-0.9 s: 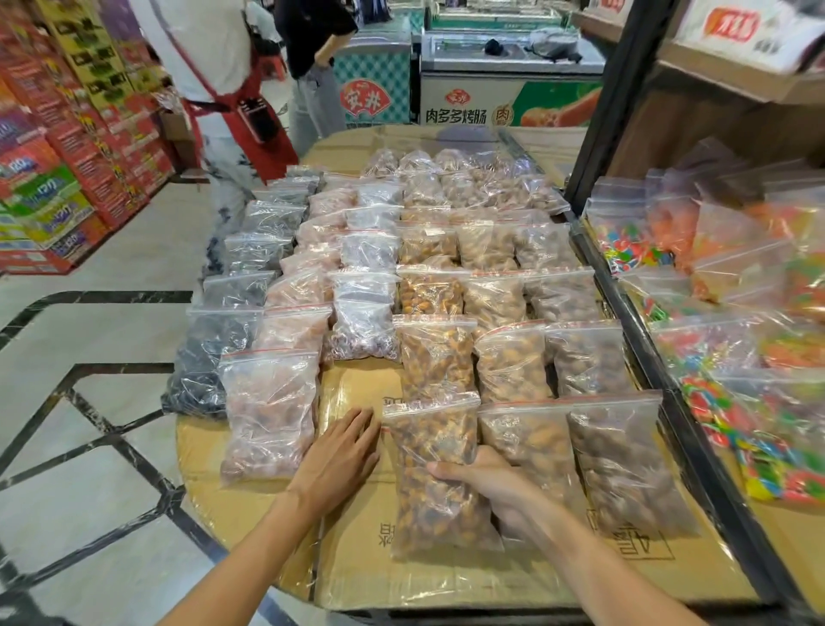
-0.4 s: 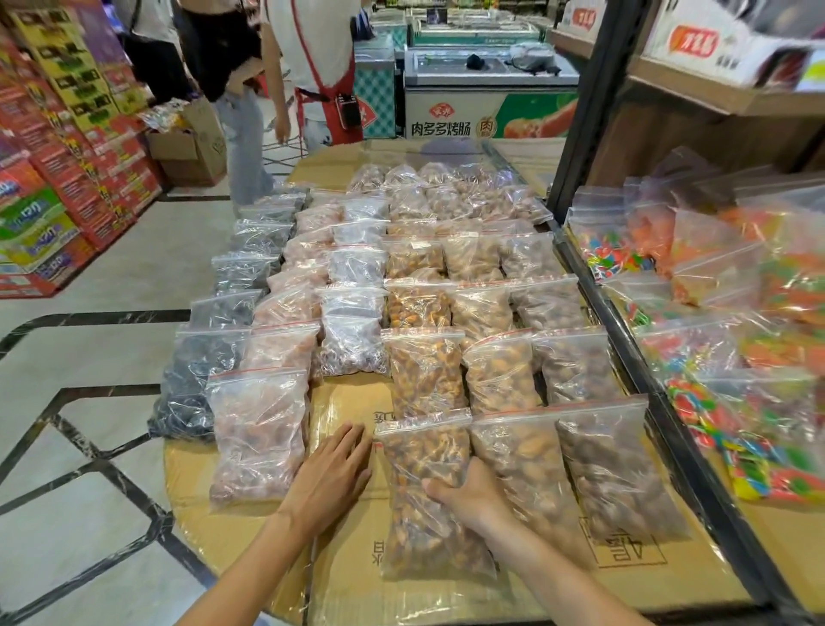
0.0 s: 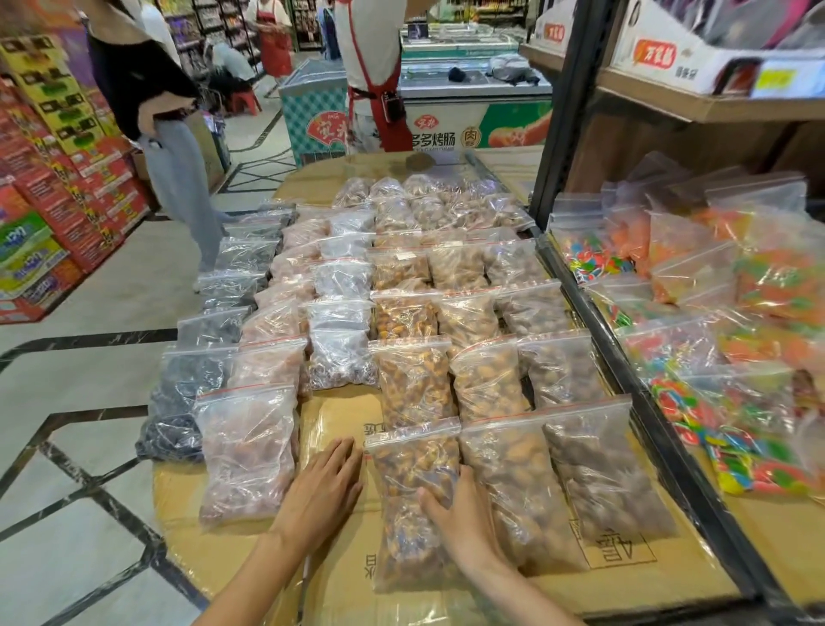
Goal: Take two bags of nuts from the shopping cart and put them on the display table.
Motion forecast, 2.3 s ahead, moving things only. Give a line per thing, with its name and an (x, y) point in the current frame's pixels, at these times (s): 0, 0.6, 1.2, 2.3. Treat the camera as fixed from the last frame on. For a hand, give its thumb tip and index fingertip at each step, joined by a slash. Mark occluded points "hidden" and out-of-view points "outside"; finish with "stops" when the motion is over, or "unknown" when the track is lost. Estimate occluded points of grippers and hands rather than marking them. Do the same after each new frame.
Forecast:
left hand: (359, 465)/(350, 470) (446, 374)/(452, 387) (478, 374)/(474, 371) (495, 372)/(457, 344)
right hand: (419, 484)/(450, 467) (561, 386)/(563, 368) (582, 371)/(587, 361) (567, 376)/(579, 351)

